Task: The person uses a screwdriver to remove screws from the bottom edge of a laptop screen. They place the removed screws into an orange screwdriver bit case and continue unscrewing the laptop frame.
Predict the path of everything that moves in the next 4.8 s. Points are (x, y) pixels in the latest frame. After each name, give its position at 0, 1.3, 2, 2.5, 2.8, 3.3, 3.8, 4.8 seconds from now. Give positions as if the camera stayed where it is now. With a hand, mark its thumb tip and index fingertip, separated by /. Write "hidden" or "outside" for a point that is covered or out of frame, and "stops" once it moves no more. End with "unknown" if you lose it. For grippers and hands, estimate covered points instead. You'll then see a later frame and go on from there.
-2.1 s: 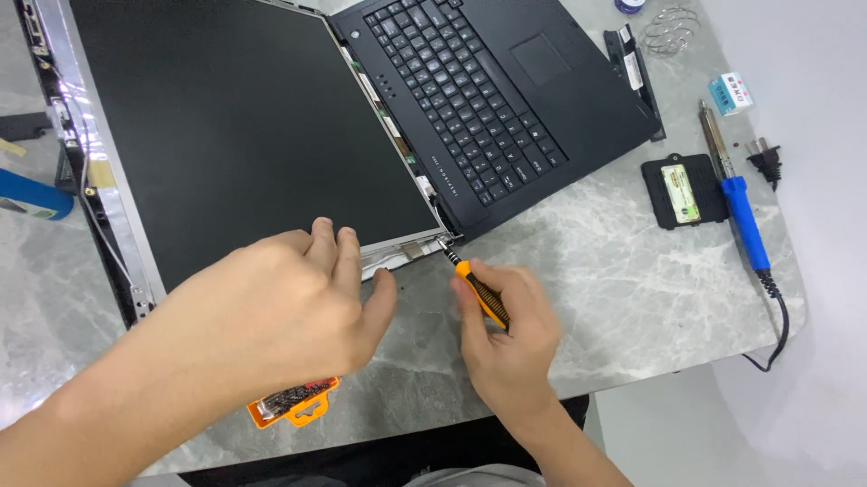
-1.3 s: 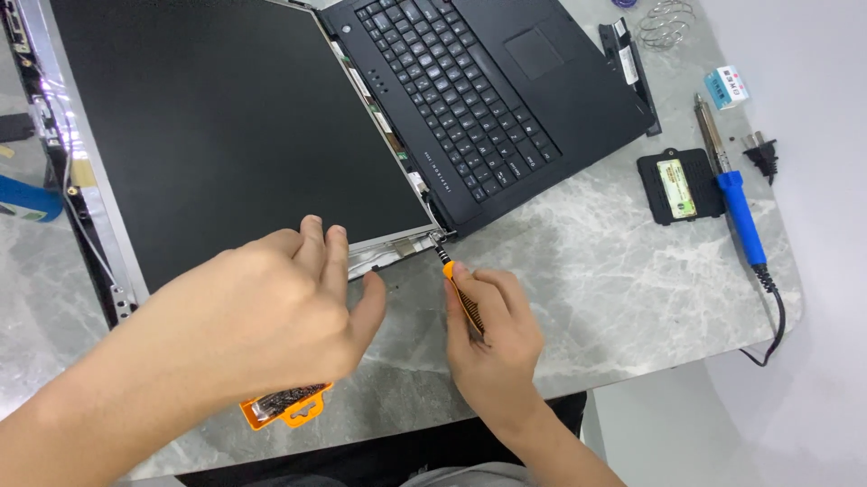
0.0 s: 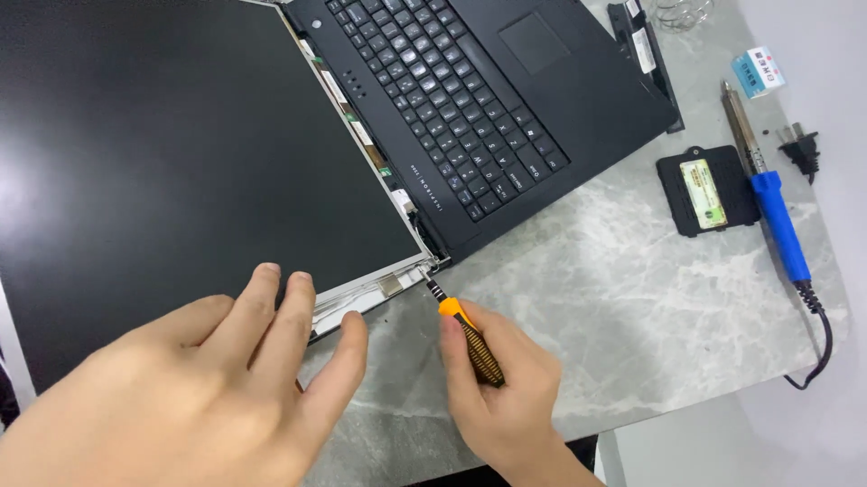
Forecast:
left hand: (301, 363)/(329, 331) (303, 383)/(315, 341) (313, 394)/(310, 348) (315, 392)/(301, 347) (322, 395)/(306, 345) (324, 400)/(323, 336) (323, 399)/(320, 338) (256, 335)/(306, 329)
right hand: (450, 324)/(443, 311) (460, 319)/(449, 296) (455, 327)/(458, 297) (462, 324)/(452, 305) (453, 325)/(461, 308) (471, 320)/(463, 302) (463, 311)/(452, 298) (466, 313)/(452, 299)

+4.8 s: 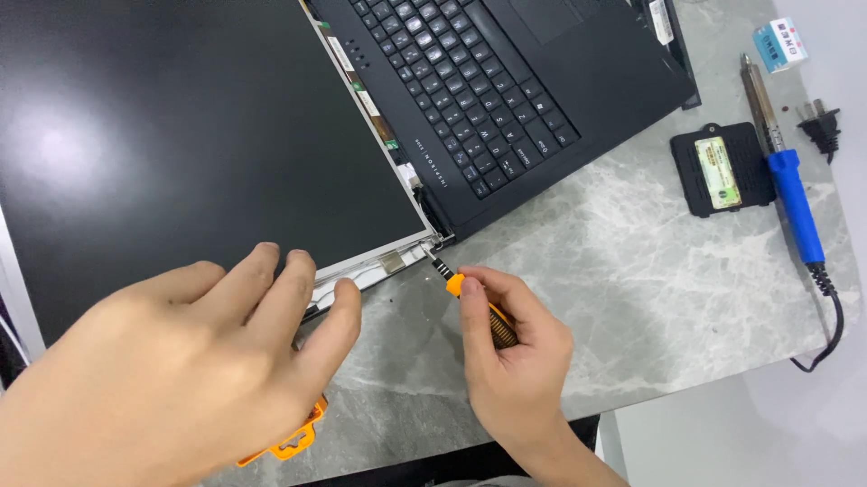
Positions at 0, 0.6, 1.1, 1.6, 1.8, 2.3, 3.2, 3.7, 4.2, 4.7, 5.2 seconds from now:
orange and black screwdriver: (478, 306) (475, 303) (465, 292) (466, 306) (462, 305) (466, 295) (455, 287) stops
thin-tipped metal screwdriver bit: (429, 253) (428, 250) (426, 248) (424, 247) (423, 244) (423, 239) (417, 235) (419, 235) (417, 234) (415, 231) (419, 240)
left hand: (257, 310)/(308, 304) (275, 325)/(322, 301) (269, 326)/(327, 299) (263, 318)/(327, 300) (274, 321)/(330, 297) (274, 314)/(327, 293) (263, 312)/(314, 292) (301, 344)/(317, 298) (246, 300)/(308, 288) (240, 293)/(302, 287) (228, 278)/(280, 293)
right hand: (471, 290)/(457, 277) (462, 289)/(454, 278) (445, 297)/(445, 277) (454, 297)/(450, 285) (446, 291)/(442, 286) (451, 288)/(455, 250) (436, 276)/(422, 268) (451, 273)/(439, 299) (430, 276)/(436, 244) (433, 267)/(423, 249) (440, 274)/(435, 257)

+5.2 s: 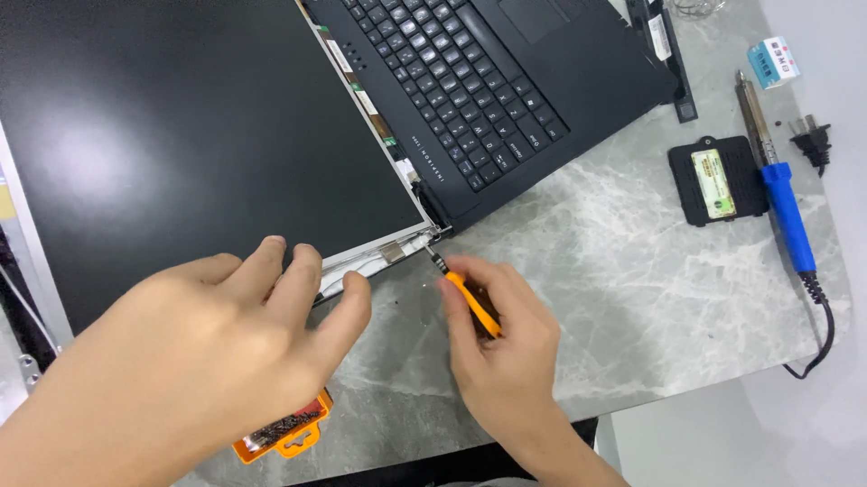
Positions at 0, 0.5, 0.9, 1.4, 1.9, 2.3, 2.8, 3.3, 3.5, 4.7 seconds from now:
orange and black screwdriver: (470, 299) (495, 310) (483, 321) (371, 454) (343, 439) (369, 405) (374, 402) (378, 397) stops
thin-tipped metal screwdriver bit: (429, 250) (446, 261) (435, 272) hidden hidden hidden (215, 409) stops
small metal screwdriver bit: hidden hidden hidden hidden (173, 317) (173, 317) (173, 317) (186, 319) (190, 320) (46, 378)
left hand: (253, 292)/(301, 305) (251, 289)/(295, 292) (240, 333)/(278, 333) (314, 474)/(325, 451) (222, 465)/(240, 462) (178, 409)/(168, 397) (164, 405)/(163, 380) (134, 327)/(172, 320) (162, 315)/(180, 334) (52, 385)/(49, 384)
right hand: (452, 285)/(447, 268) (472, 295)/(464, 281) (464, 305)/(455, 293) (331, 458)/(328, 444) (310, 439)/(309, 433) (341, 400)/(336, 390) (346, 398)/(343, 388) (350, 394)/(349, 384) (353, 391)/(356, 384) (352, 386)/(349, 378)

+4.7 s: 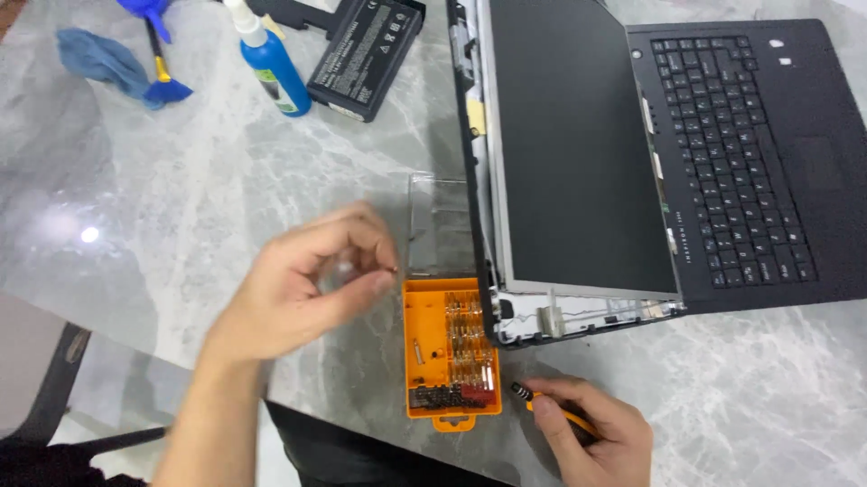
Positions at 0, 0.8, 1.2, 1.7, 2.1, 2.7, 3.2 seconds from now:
orange and black screwdriver: (561, 413) (562, 418) (544, 405) (448, 452) (542, 409) (564, 380) (530, 360)
orange bit case with clear lid: (451, 348) (451, 348) (451, 348) (415, 337) (414, 354) (409, 357) (406, 357)
small metal screwdriver bit: (393, 271) (400, 374) hidden hidden hidden hidden hidden
left hand: (392, 277)/(399, 277) (395, 374)/(413, 374) (380, 341)/(397, 344) (388, 302)/(388, 310) (402, 307)/(419, 310) (410, 307)/(437, 329) (413, 307)/(432, 336)
right hand: (539, 395)/(528, 385) (543, 401)/(531, 389) (505, 401)/(510, 374) (416, 452)/(413, 406) (507, 406)/(509, 357) (540, 382)/(537, 362) (511, 362)/(507, 345)

